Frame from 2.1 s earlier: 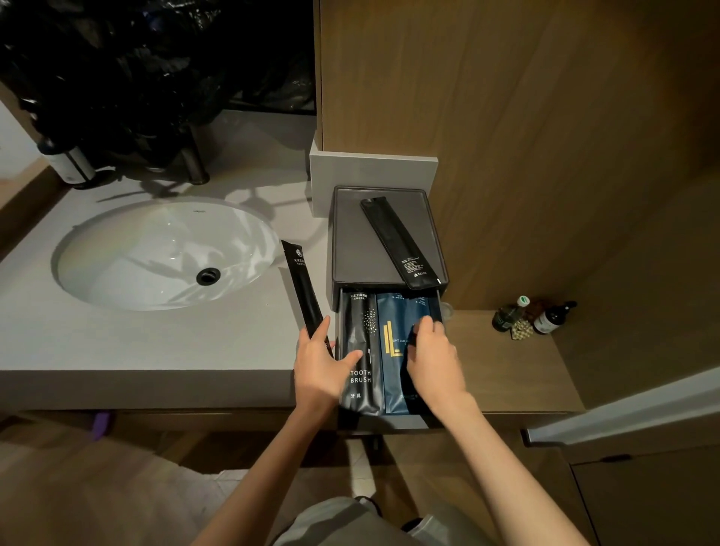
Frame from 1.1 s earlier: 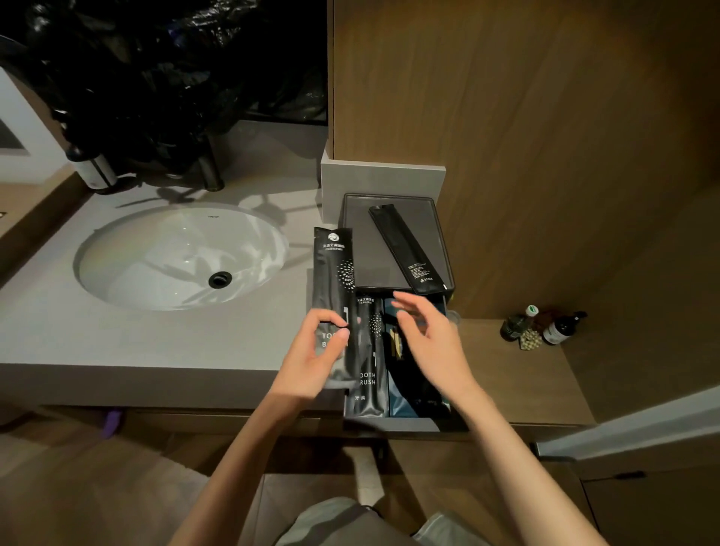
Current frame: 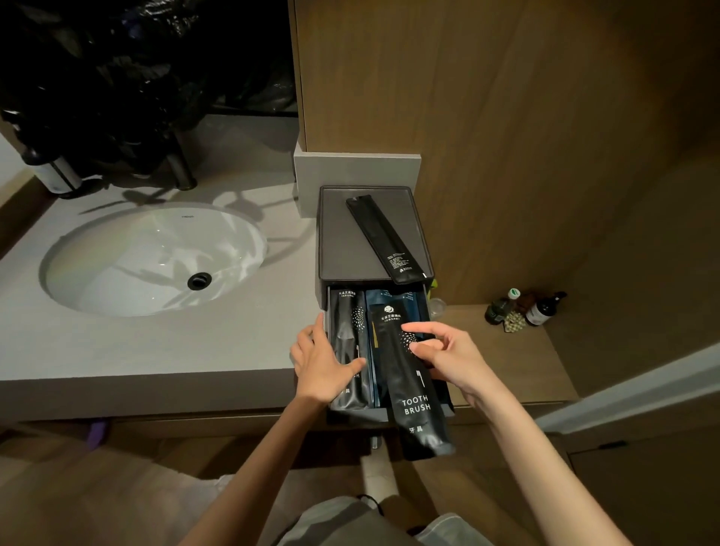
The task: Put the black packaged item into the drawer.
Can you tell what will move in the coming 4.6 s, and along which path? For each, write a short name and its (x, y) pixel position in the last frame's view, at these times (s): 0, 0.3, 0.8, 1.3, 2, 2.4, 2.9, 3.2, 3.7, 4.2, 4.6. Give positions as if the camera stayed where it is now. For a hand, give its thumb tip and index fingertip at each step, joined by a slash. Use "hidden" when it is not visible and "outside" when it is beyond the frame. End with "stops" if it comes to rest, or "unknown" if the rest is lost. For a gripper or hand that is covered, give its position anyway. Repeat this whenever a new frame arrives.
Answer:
black toothbrush packet: (407, 377) (389, 356) (370, 346) stops
black toothbrush packet: (385, 239) (385, 239) (385, 239) (385, 239) (385, 239) (379, 238) (405, 233) (405, 272) (402, 317) (372, 307) (372, 347)
left hand: (363, 355)/(317, 311) (357, 357)/(325, 307) (354, 367)/(328, 317) (352, 367)/(325, 317) (379, 348)/(373, 309) (381, 355)/(376, 314) (381, 316)/(368, 268) (356, 270)/(329, 225) (365, 333)/(373, 331) (307, 289)/(306, 286) (349, 275)/(349, 259)
right hand: (411, 348)/(399, 327) (397, 329)/(387, 311) (384, 317)/(374, 300) (367, 383)/(364, 322) (388, 284)/(386, 249) (400, 284)/(387, 249) (456, 235)/(445, 222) (469, 234)/(456, 234) (452, 247)/(443, 250) (438, 298)/(439, 287) (381, 328)/(383, 316)

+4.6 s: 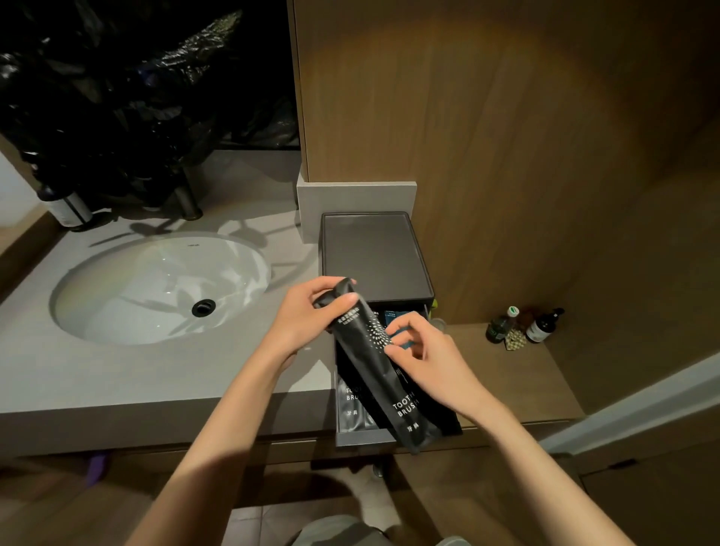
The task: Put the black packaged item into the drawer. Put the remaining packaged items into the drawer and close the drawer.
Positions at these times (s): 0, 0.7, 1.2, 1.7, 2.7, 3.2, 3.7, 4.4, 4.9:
black toothbrush packet: (379, 366) (421, 384) (398, 367) (396, 367) (392, 365) (392, 365) (392, 365) (392, 365) hidden
left hand: (354, 297)/(354, 282) (386, 381)/(387, 349) (381, 389)/(379, 353) (385, 395)/(383, 340) (380, 399)/(373, 341) (377, 406)/(371, 345) (378, 395)/(370, 339) outside outside
right hand: (386, 347)/(388, 336) (430, 355)/(418, 341) (417, 348)/(404, 326) (406, 361)/(395, 319) (385, 380)/(385, 334) (391, 393)/(381, 329) (399, 386)/(378, 336) (126, 480)/(109, 450) outside

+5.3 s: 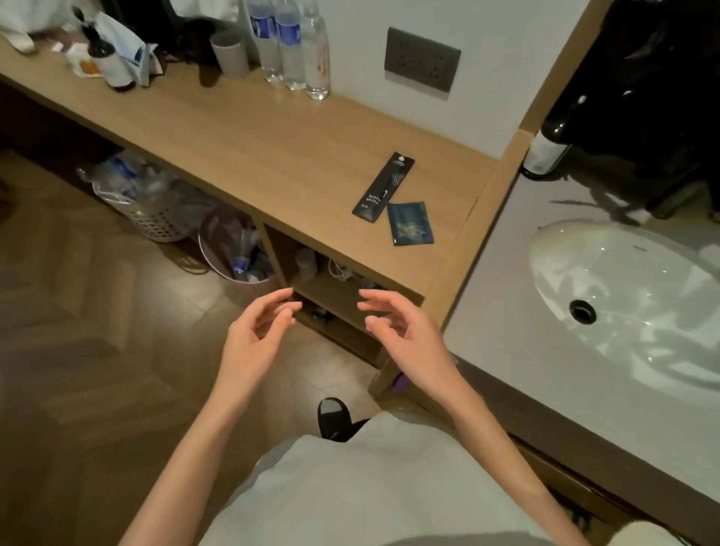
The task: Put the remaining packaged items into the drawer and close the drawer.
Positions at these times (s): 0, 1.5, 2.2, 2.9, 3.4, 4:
black toothbrush packet: (382, 187) (385, 190) (372, 178) (298, 181) (325, 275) outside
small blue sachet: (409, 223) (408, 225) (409, 216) (329, 221) (359, 335) outside
left hand: (290, 310)/(293, 286) (391, 196)/(375, 179) (375, 181)/(369, 166) (297, 191)/(305, 197) (338, 264)/(332, 308) outside
right hand: (368, 317)/(360, 290) (403, 228)/(429, 219) (414, 210)/(427, 211) (337, 217)/(342, 209) (346, 357)/(351, 344) outside

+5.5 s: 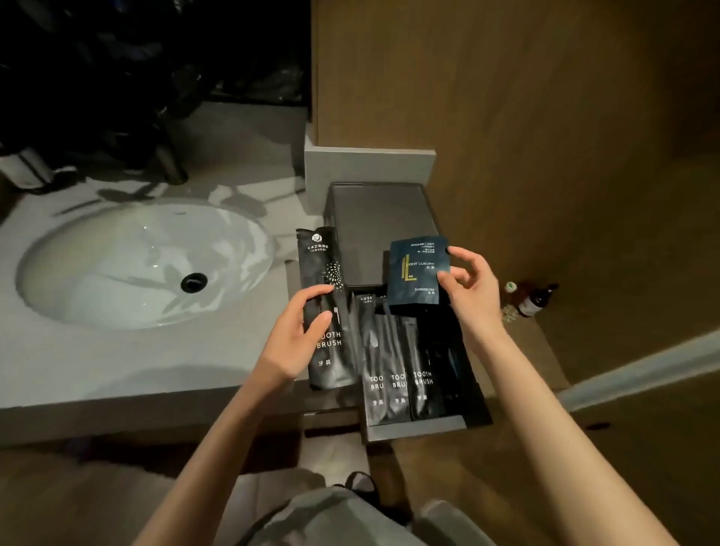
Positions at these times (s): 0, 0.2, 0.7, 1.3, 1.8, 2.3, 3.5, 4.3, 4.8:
black toothbrush packet: (325, 308) (347, 302) (356, 313) (445, 444) (474, 406) (497, 370) (490, 347) stops
small blue sachet: (417, 271) (403, 253) (393, 252) (399, 252) stops
left hand: (328, 315)/(336, 291) (333, 316)/(330, 286) (340, 319)/(330, 285) (399, 377)/(375, 331) (418, 363)/(405, 341) (425, 333)/(413, 316) (436, 340)/(429, 302) (398, 258)/(369, 217) (381, 230)/(373, 214)
right hand: (438, 274)/(445, 251) (425, 252)/(420, 241) (410, 253)/(405, 245) (422, 349)/(424, 325) (477, 359)/(472, 333) (470, 367)/(461, 331) (470, 350)/(462, 319) (413, 268)/(410, 250) (416, 271)/(408, 251)

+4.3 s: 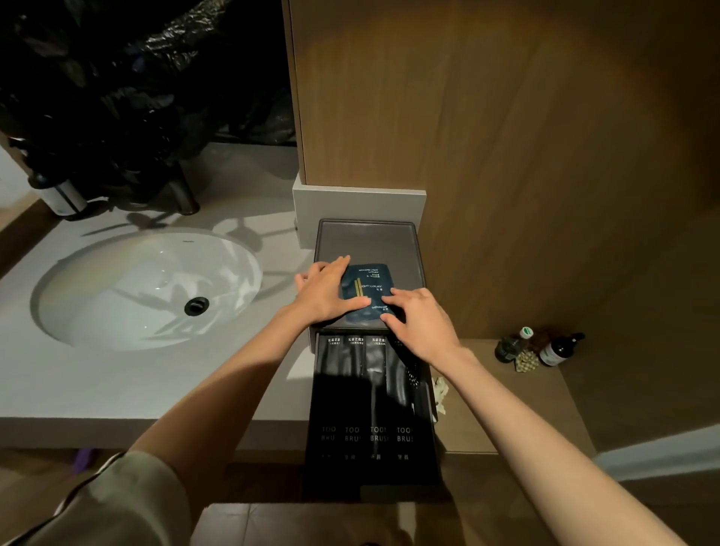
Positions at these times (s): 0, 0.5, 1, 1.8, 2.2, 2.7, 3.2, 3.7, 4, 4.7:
small blue sachet: (368, 292) (364, 290) (358, 335) (380, 437) (402, 471) (404, 544) outside outside outside hidden
dark gray box drawer: (372, 410) (372, 410) (372, 410) (372, 410) (372, 410) (372, 410) (373, 405) (371, 380) (369, 366) (368, 340)
left hand: (370, 299)/(348, 255) (353, 269)/(350, 253) (338, 295)/(340, 278) (360, 404)/(352, 372) (385, 423)/(371, 397) (376, 439)/(369, 408) (332, 498)/(330, 467) (336, 455)/(337, 427) (331, 418)/(336, 381) (331, 335)/(340, 296)
right hand: (383, 311)/(384, 291) (386, 314)/(381, 292) (395, 323)/(400, 287) (427, 422)/(427, 383) (438, 426)/(429, 394) (416, 446)/(408, 417) (398, 501)/(387, 471) (400, 455)/(388, 429) (397, 419)/(389, 385) (401, 334)/(389, 304)

